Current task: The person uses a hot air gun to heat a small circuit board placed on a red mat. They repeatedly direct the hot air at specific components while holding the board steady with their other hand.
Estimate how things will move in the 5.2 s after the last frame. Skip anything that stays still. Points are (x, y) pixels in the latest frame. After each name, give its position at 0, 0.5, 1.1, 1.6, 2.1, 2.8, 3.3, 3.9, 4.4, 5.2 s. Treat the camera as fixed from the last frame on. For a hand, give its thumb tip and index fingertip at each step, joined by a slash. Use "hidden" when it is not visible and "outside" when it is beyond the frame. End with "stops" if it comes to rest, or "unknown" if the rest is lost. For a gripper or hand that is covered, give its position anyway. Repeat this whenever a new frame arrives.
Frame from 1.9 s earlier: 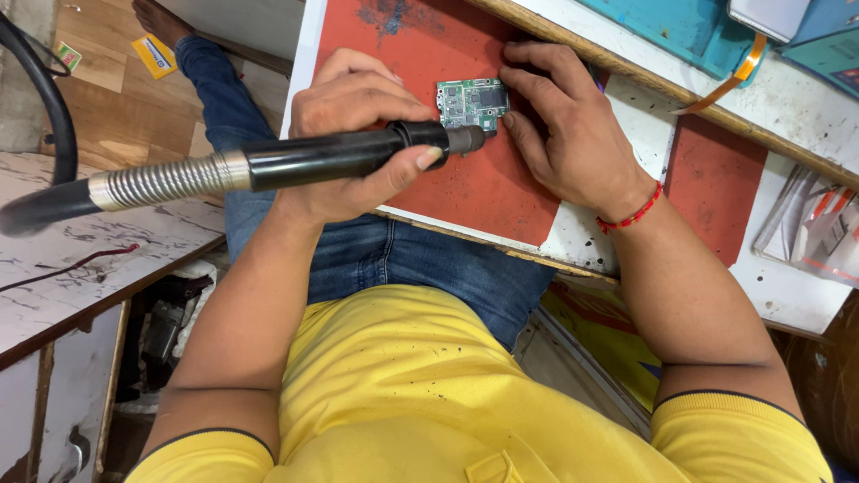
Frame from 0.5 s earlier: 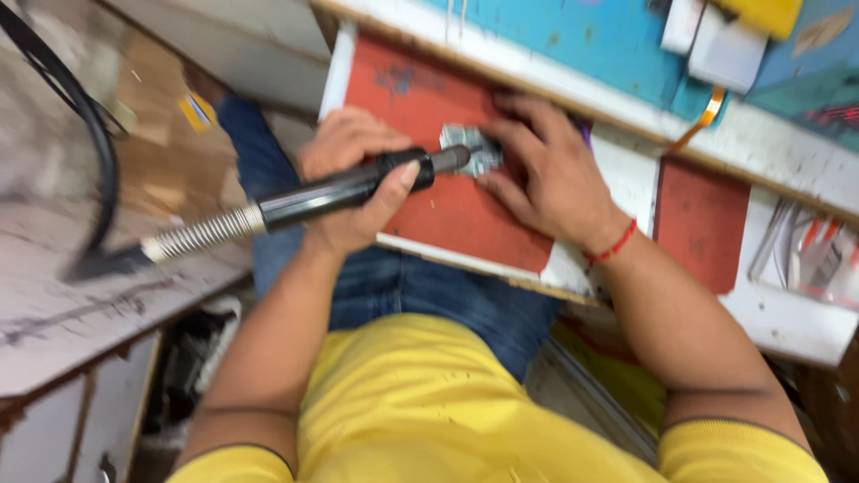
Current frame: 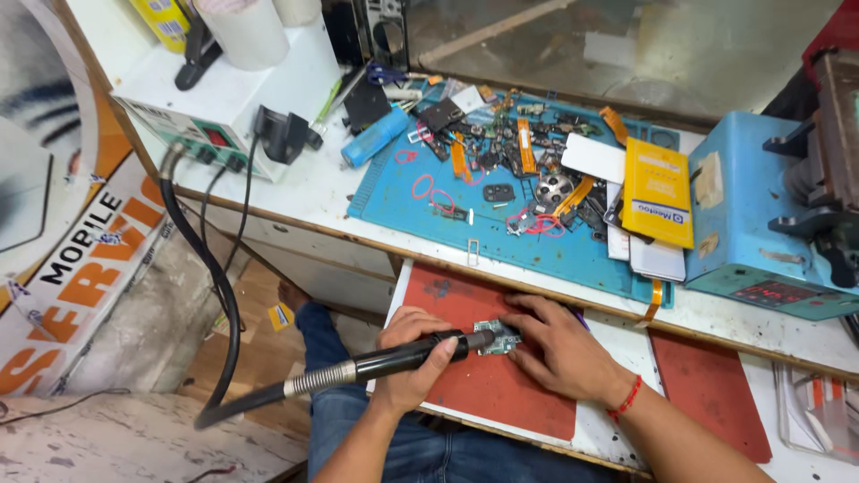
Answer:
black hot air gun handpiece: (409, 356) (411, 344) (399, 349) (393, 344) (395, 342) (389, 345) (397, 343) (404, 352) stops
left hand: (453, 341)/(446, 329) (456, 334)/(449, 321) (449, 326)/(443, 313) (441, 319)/(431, 307) (444, 322)/(436, 310) (437, 321)/(430, 311) (444, 325)/(438, 313) (450, 337)/(443, 323) (446, 328)/(438, 316) (457, 345)/(449, 321)
right hand: (516, 354)/(504, 316) (517, 344)/(504, 303) (525, 343)/(502, 307) (512, 339)/(502, 308) (508, 336)/(497, 307) (512, 337)/(505, 308) (507, 335)/(495, 304) (499, 342)/(491, 301) (501, 349)/(487, 308) (510, 336)/(499, 306)

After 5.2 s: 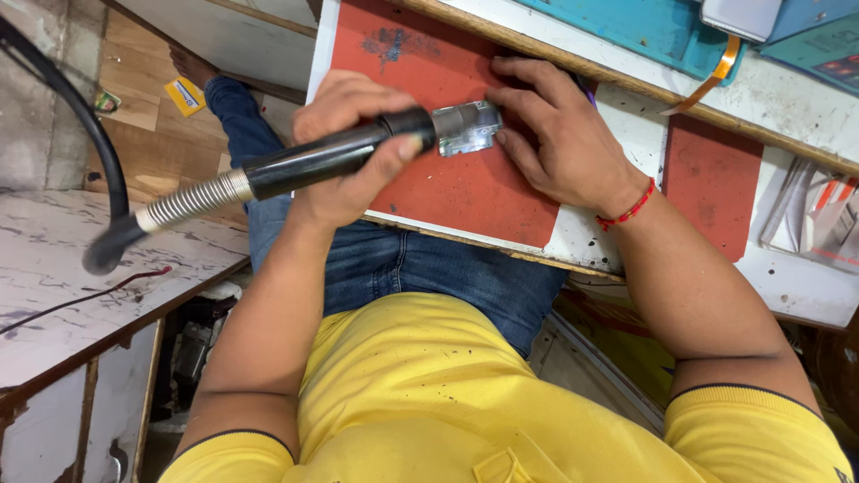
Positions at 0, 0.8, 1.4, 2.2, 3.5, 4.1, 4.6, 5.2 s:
black hot air gun handpiece: (338, 154) (337, 156) (339, 162) (329, 158) (342, 172) (324, 158) (315, 163) (335, 168)
left hand: (420, 150)/(408, 111) (420, 136)/(400, 104) (417, 135)/(399, 102) (413, 150)/(407, 125) (408, 151)/(395, 123) (402, 151)/(393, 125) (389, 138)/(382, 110) (410, 151)/(405, 130)
right hand: (497, 136)/(485, 88) (494, 138)/(491, 95) (495, 136)/(488, 92) (498, 138)/(491, 92) (508, 153)/(499, 109) (505, 160)/(498, 116) (506, 159)/(496, 113) (501, 157)/(491, 112)

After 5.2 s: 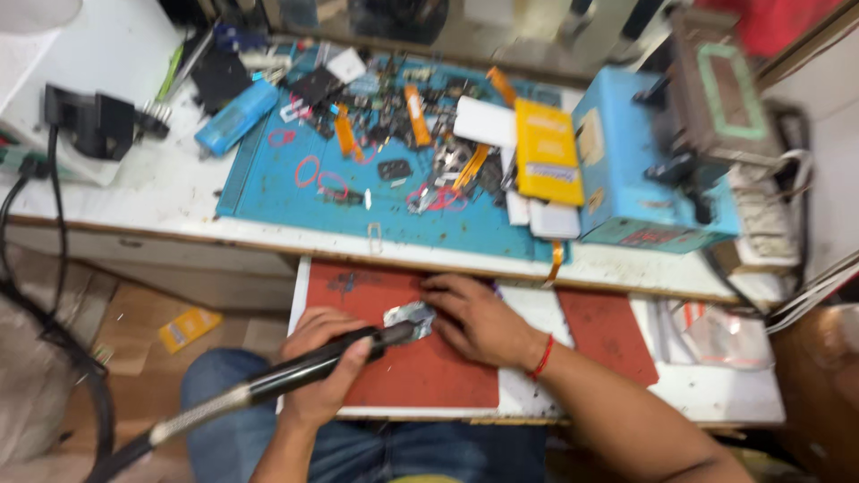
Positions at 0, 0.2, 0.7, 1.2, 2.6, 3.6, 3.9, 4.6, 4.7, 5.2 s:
black hot air gun handpiece: (317, 362) (303, 368) (308, 359) (310, 360) (305, 375) (306, 364) (304, 362) (306, 378) (300, 376) (302, 370)
left hand: (368, 338)/(363, 324) (353, 335)/(346, 321) (360, 327)/(351, 314) (359, 329)/(346, 313) (362, 349)/(350, 330) (357, 332)/(347, 318) (358, 327)/(345, 312) (359, 344)/(348, 327) stops

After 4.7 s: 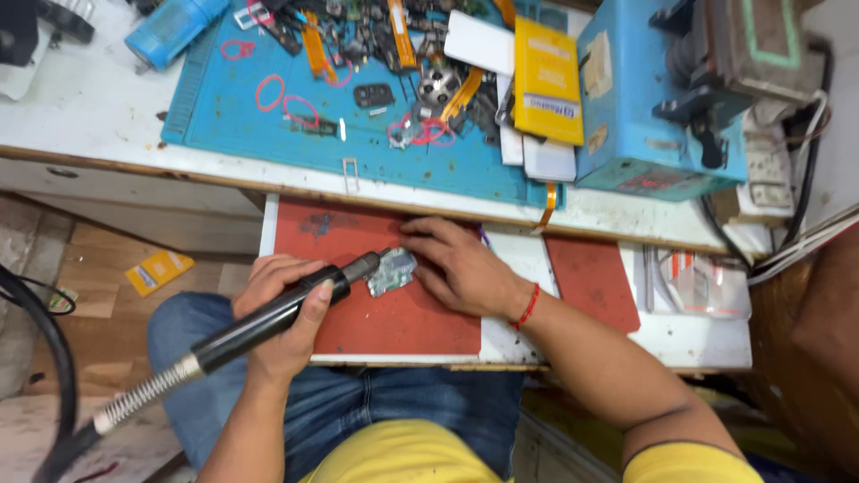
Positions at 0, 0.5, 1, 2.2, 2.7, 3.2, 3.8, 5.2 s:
black hot air gun handpiece: (271, 319) (273, 314) (278, 307) (268, 307) (265, 305) (269, 313) (280, 322) (294, 325)
left hand: (336, 283)/(324, 265) (343, 288)/(330, 268) (341, 282)/(328, 262) (326, 274)/(318, 260) (328, 273)/(318, 260) (333, 291)/(316, 268) (333, 290)/(318, 274) (353, 306)/(341, 284)

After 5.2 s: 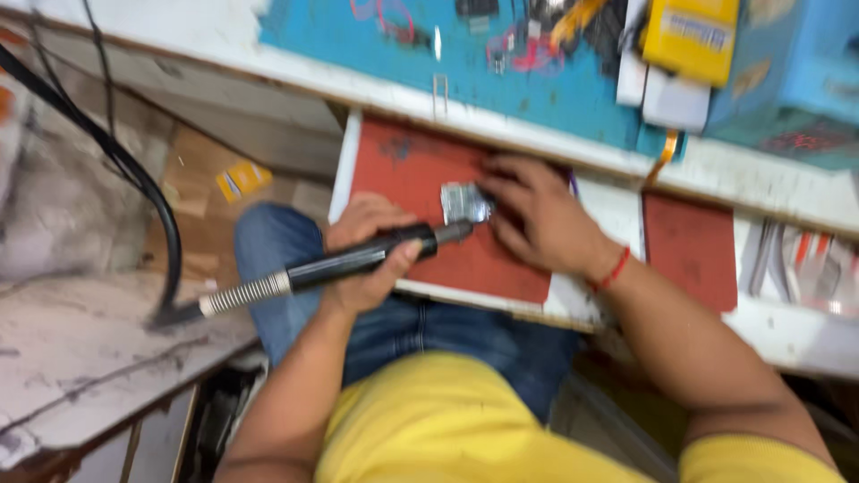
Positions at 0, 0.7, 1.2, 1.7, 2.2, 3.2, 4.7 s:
left hand: (420, 250)/(411, 226) (408, 238)/(394, 213) (417, 258)/(407, 236) (419, 245)/(402, 219) (422, 250)/(408, 219) (409, 241)/(392, 218) (416, 232)/(394, 206)
right hand: (497, 231)/(481, 186) (493, 217)/(484, 177) (489, 223)/(479, 187) (494, 217)/(486, 176) (492, 215)/(483, 177) (493, 209)/(486, 171) (487, 217)/(477, 179)

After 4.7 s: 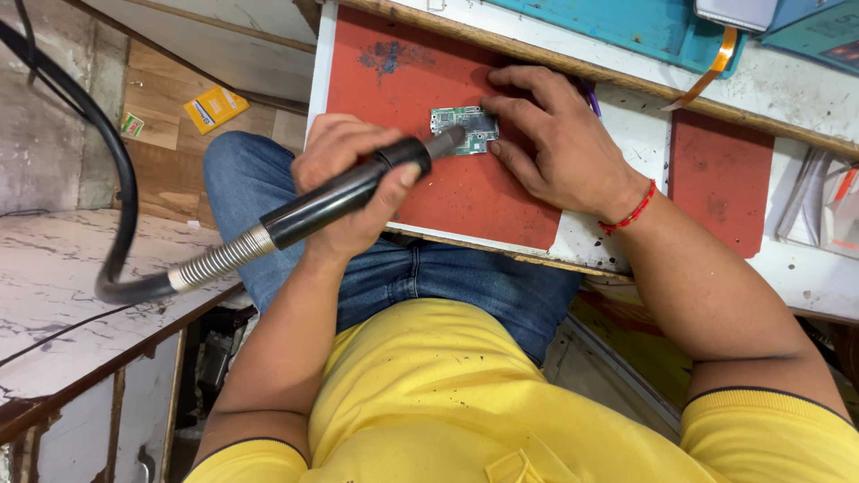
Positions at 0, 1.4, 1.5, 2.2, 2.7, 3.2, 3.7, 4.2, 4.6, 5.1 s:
black hot air gun handpiece: (344, 195) (340, 198) (340, 186) (337, 192) (339, 195) (331, 194) (332, 194) (322, 192) (318, 201) (397, 206)
left hand: (413, 164)/(388, 132) (408, 173)/(392, 141) (407, 162)/(387, 129) (405, 160)/(382, 129) (405, 165)/(383, 134) (399, 159)/(375, 131) (401, 164)/(377, 136) (394, 165)/(377, 138) (387, 166)/(371, 141) (458, 210)/(427, 143)
right hand: (496, 150)/(487, 102) (499, 142)/(488, 96) (498, 148)/(487, 104) (493, 151)/(485, 104) (493, 151)/(483, 105) (493, 142)/(487, 97) (494, 141)/(485, 96) (495, 141)/(487, 97) (502, 141)/(493, 97) (463, 201)/(444, 128)

